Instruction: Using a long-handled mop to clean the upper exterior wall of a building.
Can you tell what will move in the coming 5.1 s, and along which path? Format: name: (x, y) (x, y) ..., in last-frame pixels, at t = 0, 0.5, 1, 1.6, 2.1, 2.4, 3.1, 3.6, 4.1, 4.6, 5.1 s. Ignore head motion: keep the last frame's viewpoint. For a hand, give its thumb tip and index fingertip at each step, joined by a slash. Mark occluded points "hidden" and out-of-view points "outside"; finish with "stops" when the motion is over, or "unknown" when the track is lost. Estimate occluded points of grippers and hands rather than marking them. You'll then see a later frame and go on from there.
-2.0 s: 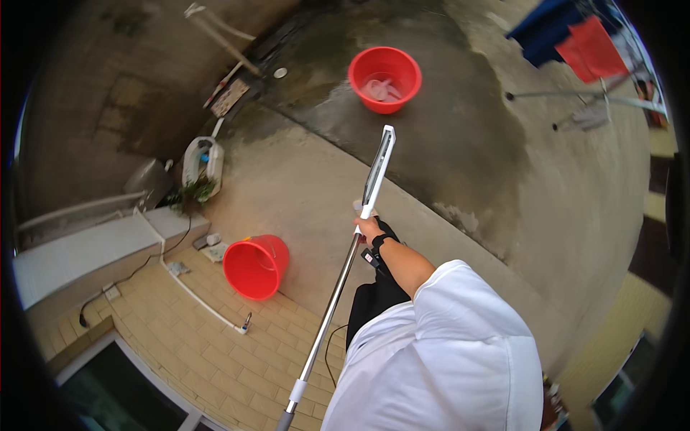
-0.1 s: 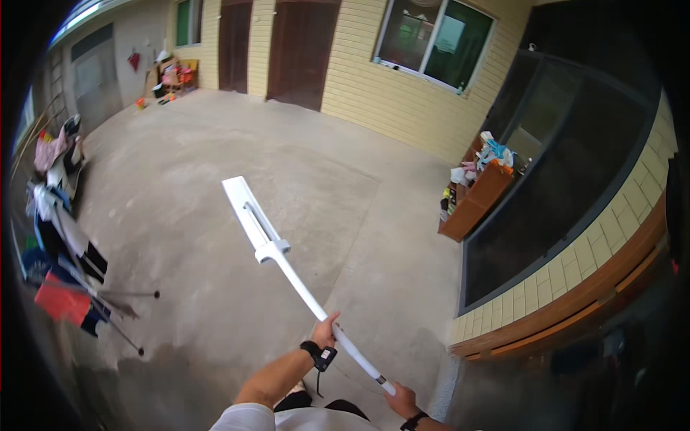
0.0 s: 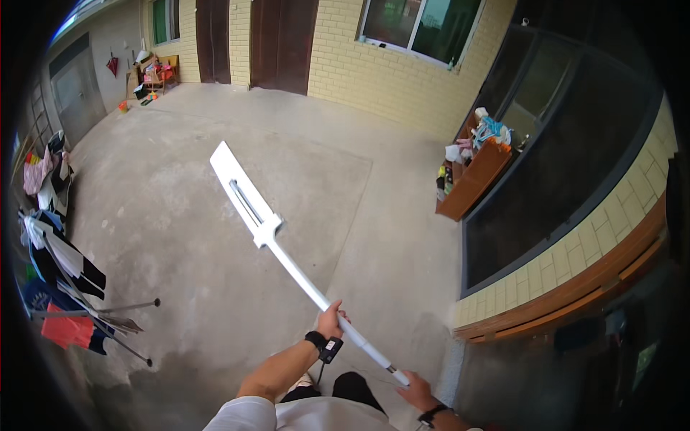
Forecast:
long-handled flat mop: (306, 284) (304, 230) (263, 168) (242, 126) (197, 112) (199, 92) (215, 77) (222, 64) (233, 53) (239, 59) (233, 61)
left hand: (338, 300)/(337, 307) (333, 242)/(330, 251) (284, 169)/(284, 174) (262, 135)/(261, 138) (211, 123)/(210, 125) (209, 99)/(210, 100) (222, 81)/(223, 83) (228, 67)/(228, 69) (239, 55)/(239, 56) (240, 58)/(238, 58) (227, 49)/(225, 50)
right hand: (400, 387)/(406, 380) (428, 348)/(435, 344) (390, 241)/(395, 241) (329, 167)/(332, 170) (278, 114)/(280, 116) (252, 103)/(256, 103) (231, 83)/(236, 83) (225, 69)/(229, 67) (237, 57)/(240, 56) (221, 66)/(224, 66) (196, 75)/(198, 76)

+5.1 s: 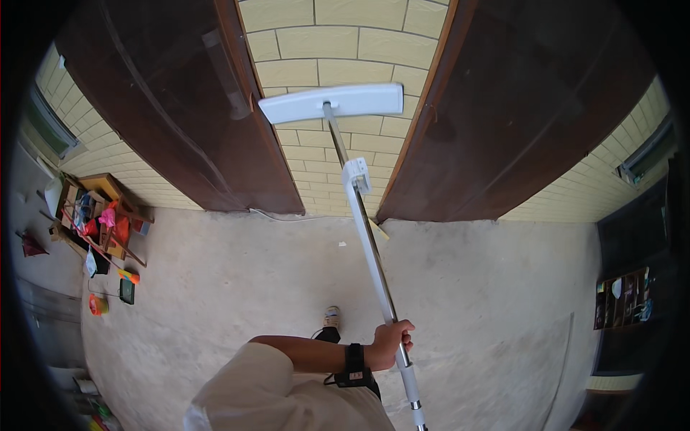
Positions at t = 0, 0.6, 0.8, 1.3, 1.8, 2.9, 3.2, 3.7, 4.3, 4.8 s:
long-handled flat mop: (375, 269) (364, 231) (361, 235) (355, 273) (356, 273) (343, 298) (343, 308) (347, 306) (340, 303) (343, 286)
left hand: (411, 325)/(403, 331) (387, 291)/(382, 288) (385, 290)/(378, 285) (372, 310)/(369, 311) (376, 313)/(371, 316) (355, 305)/(353, 309) (355, 325)/(352, 326) (362, 332)/(356, 335) (350, 264)/(346, 269) (361, 275)/(351, 277)
right hand: outside (381, 422)/(384, 421) (373, 421)/(378, 420) outside outside outside (347, 426)/(358, 428) outside outside (365, 424)/(380, 416)

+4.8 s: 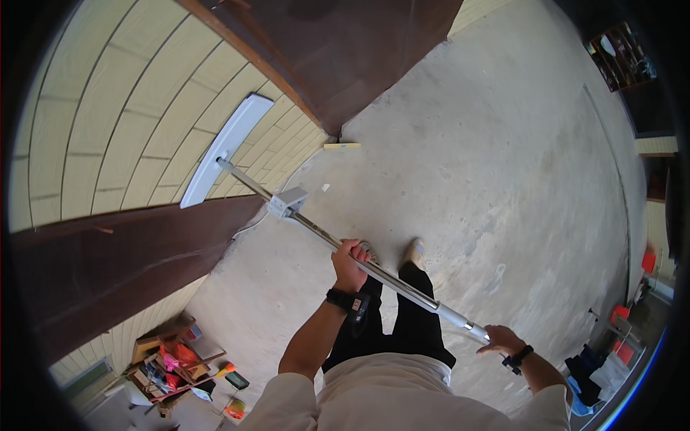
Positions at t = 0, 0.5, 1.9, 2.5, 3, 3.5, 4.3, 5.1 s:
long-handled flat mop: (351, 255) (346, 227) (326, 213) (325, 213) (343, 247) (346, 253) (379, 307) (383, 292)
white corded power strip: (342, 145) (342, 145) (376, 150) (379, 144) stops
left hand: (356, 239)/(348, 251) (365, 220)/(359, 227) (345, 208)/(340, 212) (350, 207)/(345, 211) (358, 232)/(352, 241) (367, 257)/(367, 255) (422, 306)/(420, 308) (435, 311)/(431, 316)
right hand: (478, 355)/(486, 334) (446, 241)/(439, 227) (397, 149)/(394, 146) (416, 226)/(418, 221) (487, 324)/(494, 310) (484, 360)/(493, 357) (489, 398)/(493, 386) (490, 381)/(495, 368)

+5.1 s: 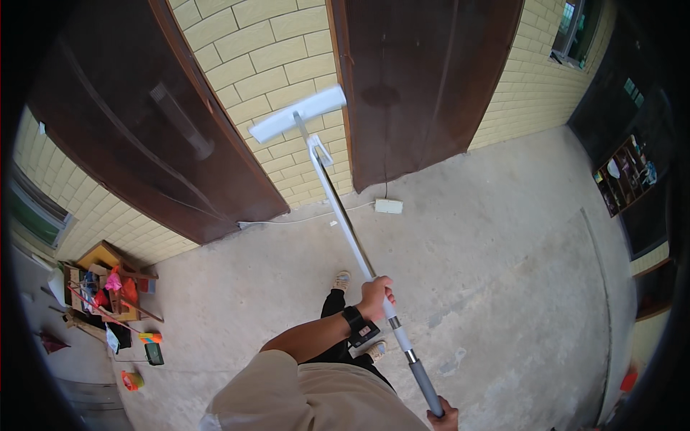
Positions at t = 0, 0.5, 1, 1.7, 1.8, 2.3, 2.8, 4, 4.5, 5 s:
long-handled flat mop: (356, 246) (354, 240) (345, 257) (342, 257) (350, 257) (356, 254) (352, 258) (310, 157) (315, 154) (360, 167)
left hand: (391, 278)/(386, 284) (391, 281)/(387, 283) (364, 273)/(362, 276) (360, 274)/(358, 278) (371, 279)/(369, 284) (370, 267)/(368, 271) (372, 276)/(369, 281) (368, 221)/(365, 228) (372, 215)/(370, 222) (410, 226)/(401, 236)
right hand: (429, 411)/(437, 396) (433, 410)/(436, 397) (402, 381)/(408, 367) (396, 384)/(403, 368) (412, 402)/(418, 386) (406, 365)/(411, 351) (415, 396)/(420, 379) (423, 376)/(429, 360) (427, 377)/(434, 360) (451, 385)/(459, 369)

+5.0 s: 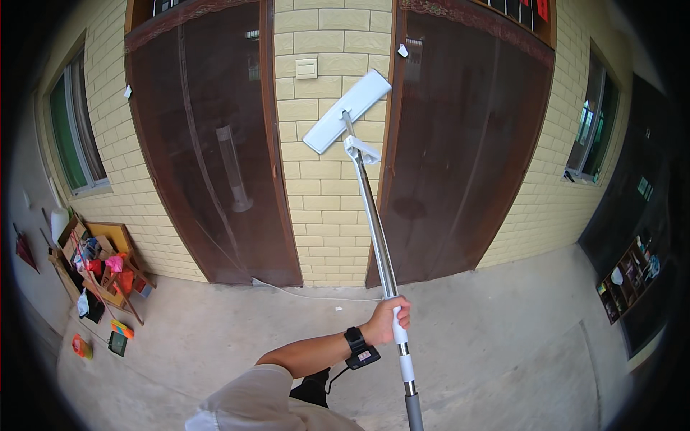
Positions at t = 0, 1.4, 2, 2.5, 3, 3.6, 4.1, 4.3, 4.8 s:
long-handled flat mop: (382, 253) (370, 219) (371, 203) (405, 212) (402, 204) (413, 139) (392, 102) (393, 58) (364, 142)
left hand: (408, 300)/(400, 306) (387, 266)/(387, 264) (394, 240)/(386, 240) (426, 259)/(421, 251) (427, 254)/(418, 253) (440, 170)/(431, 168) (417, 138)/(404, 133) (417, 92)/(410, 92) (384, 204)/(377, 191)
right hand: outside (395, 421)/(406, 408) (393, 408)/(404, 396) (405, 417)/(420, 407) (407, 415)/(416, 405) (424, 389)/(427, 376) (405, 357)/(401, 343) (411, 295)/(399, 291) (376, 357)/(373, 355)

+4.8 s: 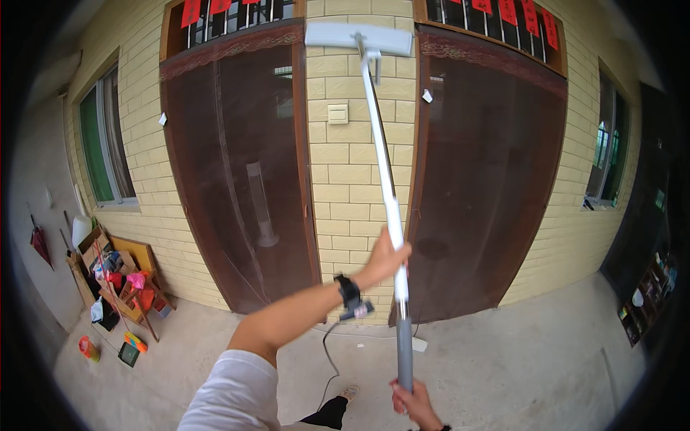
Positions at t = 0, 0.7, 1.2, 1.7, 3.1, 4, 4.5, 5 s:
long-handled flat mop: (388, 189) (388, 150) (378, 236) (367, 227) (362, 50) outside outside (405, 58)
left hand: (406, 245)/(399, 233) (409, 193)/(404, 183) (399, 308)/(396, 296) (387, 303)/(381, 294) (392, 84)/(386, 89) (263, 244)/(275, 242) (305, 220)/(314, 213) (419, 142)/(416, 146)
right hand: (394, 386)/(391, 385) (396, 352)/(400, 355) (386, 424)/(388, 424) (369, 423)/(372, 426) (383, 243)/(403, 219) (448, 55)/(452, 45) (452, 103)/(456, 97) (413, 226)/(418, 214)

